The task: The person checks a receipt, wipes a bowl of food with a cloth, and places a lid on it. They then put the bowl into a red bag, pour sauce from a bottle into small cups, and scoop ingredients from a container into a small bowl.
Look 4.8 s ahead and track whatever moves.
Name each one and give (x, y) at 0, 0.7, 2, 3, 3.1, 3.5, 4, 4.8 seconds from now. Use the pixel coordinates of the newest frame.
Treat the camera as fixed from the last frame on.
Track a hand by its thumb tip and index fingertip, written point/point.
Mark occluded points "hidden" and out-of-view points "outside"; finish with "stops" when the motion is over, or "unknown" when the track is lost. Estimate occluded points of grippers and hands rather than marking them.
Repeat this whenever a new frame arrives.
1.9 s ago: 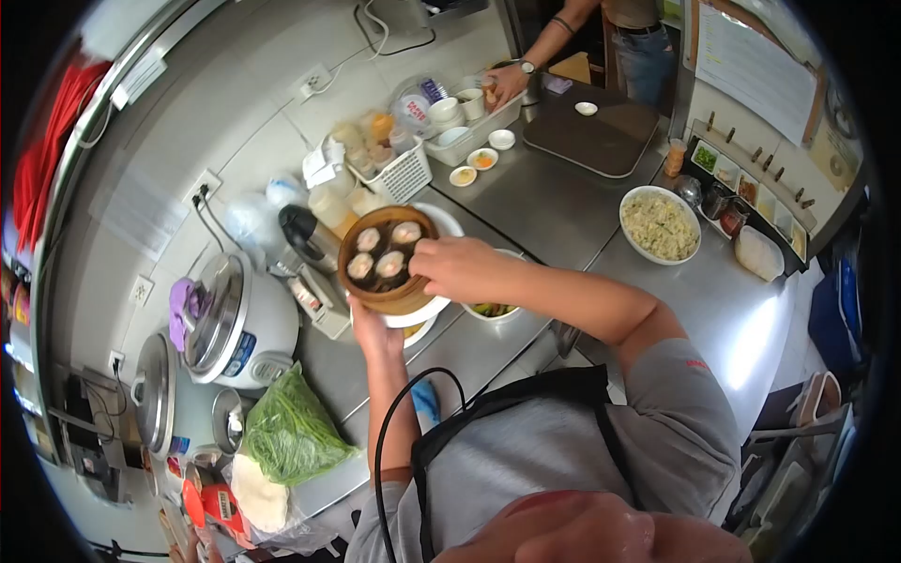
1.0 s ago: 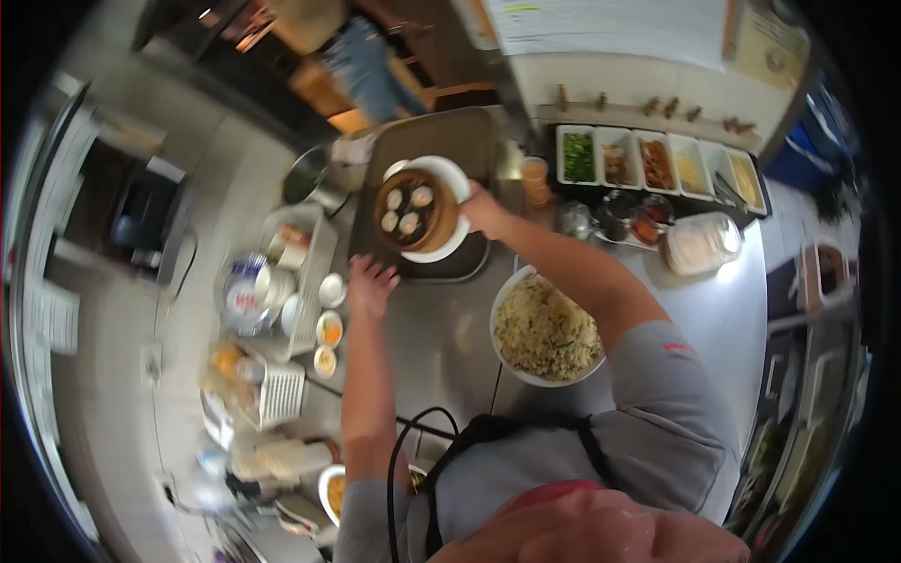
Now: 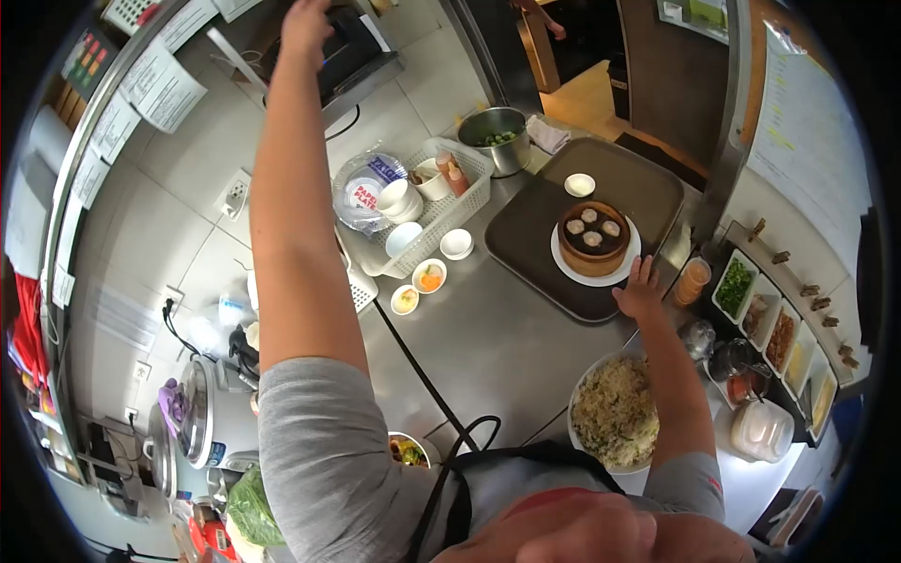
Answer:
white paper receipt: hidden (395, 54) (435, 316) (467, 332) (475, 335) (450, 370) (365, 385) (222, 265)
left hand: outside (351, 68)/(355, 65) (447, 314)/(441, 280) (461, 359)/(464, 340) (468, 365)/(471, 346) (427, 388)/(441, 377) (350, 400)/(356, 386) (224, 277)/(223, 268)
right hand: (616, 288)/(639, 257) (630, 289)/(646, 246) (663, 228)/(662, 230) (507, 332)/(514, 302) (501, 342)/(508, 311) (474, 374)/(475, 341) (412, 402)/(417, 368) (462, 441)/(464, 430)

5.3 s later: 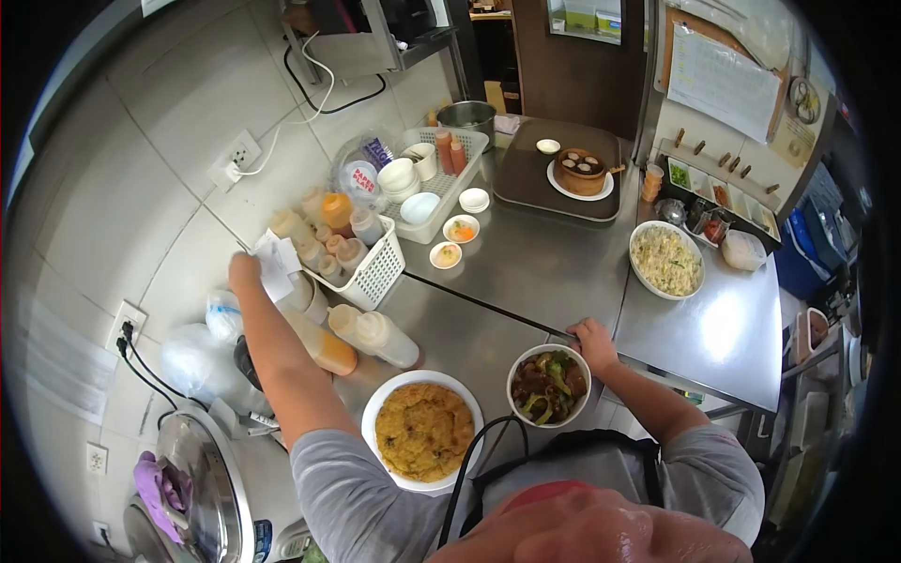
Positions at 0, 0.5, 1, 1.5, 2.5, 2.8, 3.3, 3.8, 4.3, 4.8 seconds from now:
white plate with omelette: (422, 431) (422, 431) (422, 431) (422, 431) (422, 426) (419, 430) (441, 391) (529, 281) (525, 277) (521, 284)
blue cloth: (460, 526) (460, 526) (460, 526) (456, 539) outside outside outside (480, 547) (462, 477) (509, 263)
left hand: (253, 255)/(250, 262) (240, 263)/(223, 263) (398, 476)/(378, 469) (480, 512)/(465, 508) (384, 470)/(381, 472) (383, 474)/(382, 476) (372, 462)/(378, 452) (412, 542)/(407, 546) (425, 481)/(415, 485) (482, 275)/(481, 275)
right hand: (574, 344)/(572, 334) (578, 342)/(576, 332) (577, 346)/(571, 334) (569, 337)/(560, 328) (449, 380)/(457, 380) (441, 393)/(445, 391) (483, 326)/(474, 330) (584, 248)/(578, 252) (575, 250)/(570, 255) (575, 252)/(570, 254)

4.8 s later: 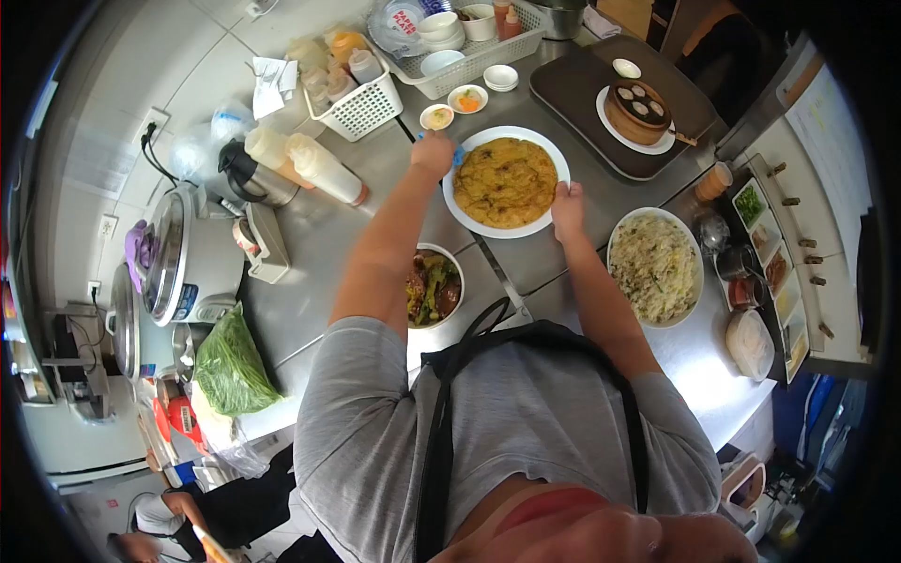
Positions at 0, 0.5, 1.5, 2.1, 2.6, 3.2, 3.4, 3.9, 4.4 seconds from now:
white plate with omelette: (505, 182) (505, 178) (558, 221) stops
blue cloth: (453, 152) (425, 195) (548, 231) (588, 236) (590, 230) hidden hidden hidden (583, 295)
white plate of fried square cakes: hidden hidden (293, 337) (309, 321) (346, 271) (415, 197) (434, 180) (474, 161) (485, 154)
left hand: (445, 152)/(448, 151) (415, 185)/(413, 180) (389, 204)/(388, 189) (309, 352)/(308, 353) (338, 305)/(326, 300) (386, 227)/(380, 213) (405, 207)/(401, 194) (443, 185)/(444, 173) (435, 186)/(431, 182)
right hand: (562, 183)/(560, 182) (561, 179)/(557, 182) (558, 207)/(559, 200) (545, 249)/(552, 228) (547, 237)/(550, 218) (574, 270)/(574, 260) (578, 280)/(579, 268) (584, 299)/(588, 287) (578, 302)/(588, 286)

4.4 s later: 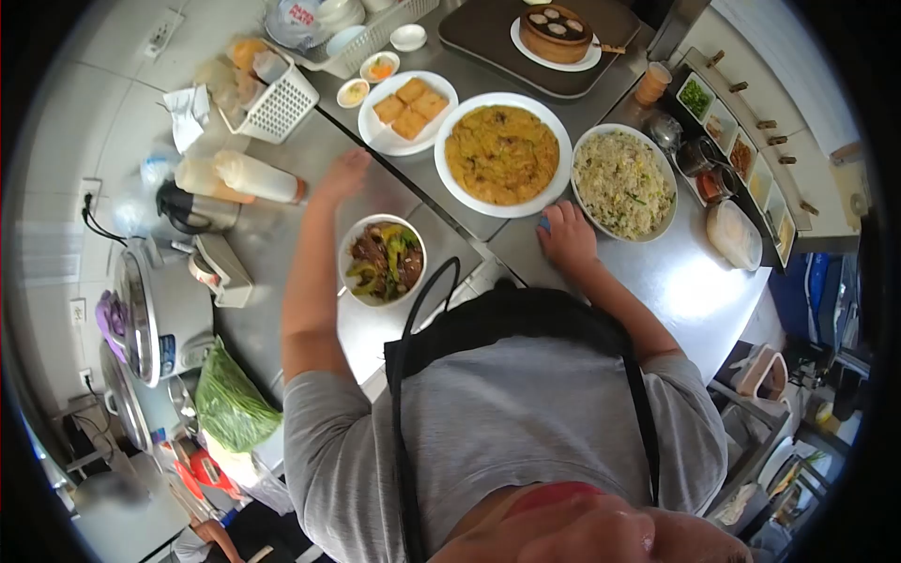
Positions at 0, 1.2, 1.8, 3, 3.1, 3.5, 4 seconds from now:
paper bowl of beef and green vegetables: (381, 260) (283, 280) (272, 290) stops
white bowl of fried rice: (624, 183) (684, 249) (698, 242) stops
blue cloth: (546, 222) (668, 323) (656, 339) stops
wooden clothespin: hidden hidden hidden (378, 396) (384, 391) (550, 92) (568, 110)
left hand: (366, 157)/(362, 156) (263, 300)/(270, 299) (336, 439)/(343, 433) (351, 413)/(357, 406) (353, 408)/(358, 403) (353, 390)/(356, 390) (351, 392)/(355, 393)
right hand: (543, 231)/(549, 212) (687, 305)/(675, 300) (573, 348)/(586, 334) (400, 399)/(404, 395) (404, 391)/(409, 384) (564, 119)/(572, 126) (590, 106)/(594, 106)

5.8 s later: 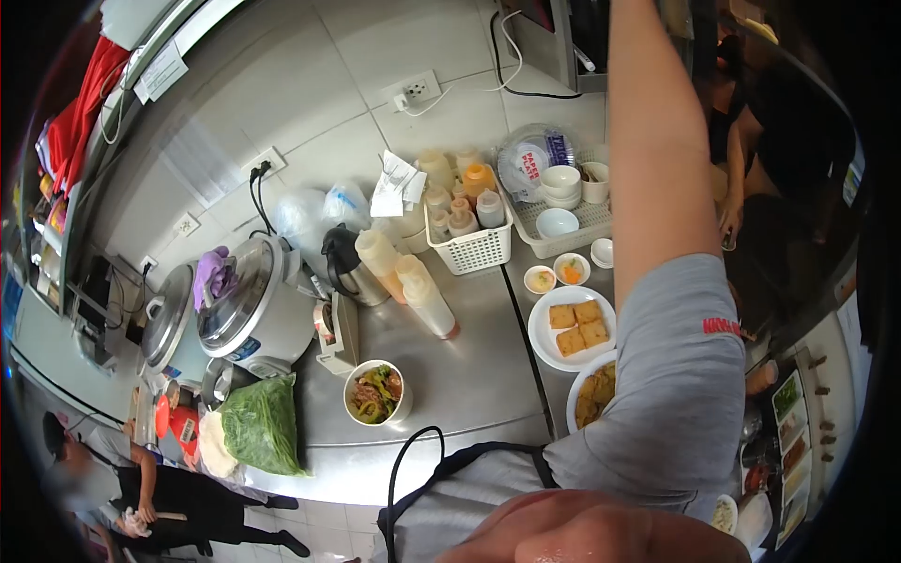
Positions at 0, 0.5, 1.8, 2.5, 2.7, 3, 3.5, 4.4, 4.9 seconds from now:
white paper receipt: hidden hidden (485, 437) (486, 438) (482, 431) (489, 437) (492, 423) (651, 13) hidden

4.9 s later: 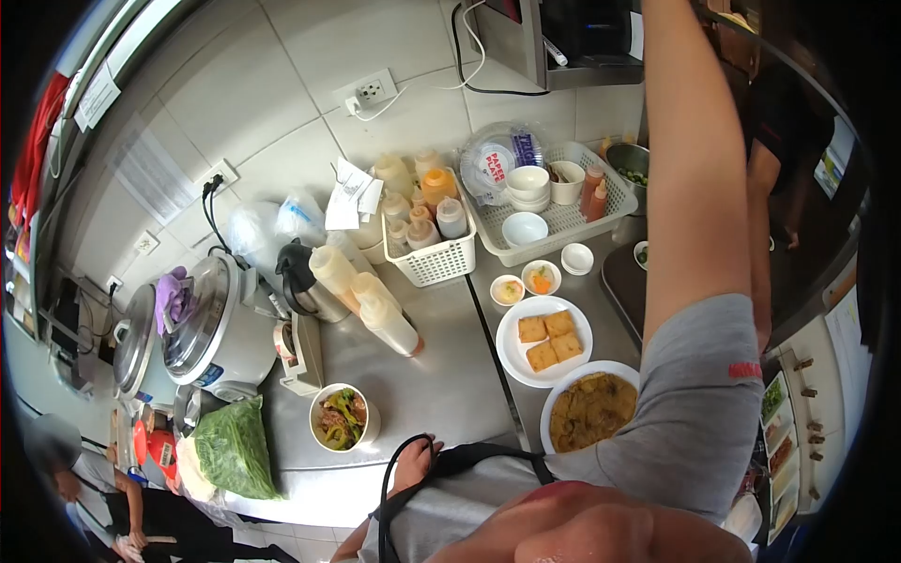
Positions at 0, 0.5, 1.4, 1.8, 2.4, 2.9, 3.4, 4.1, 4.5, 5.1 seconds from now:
white paper receipt: hidden hidden (404, 408) (426, 439) (425, 438) (425, 444) (429, 434) (423, 435) (422, 434) (320, 428)

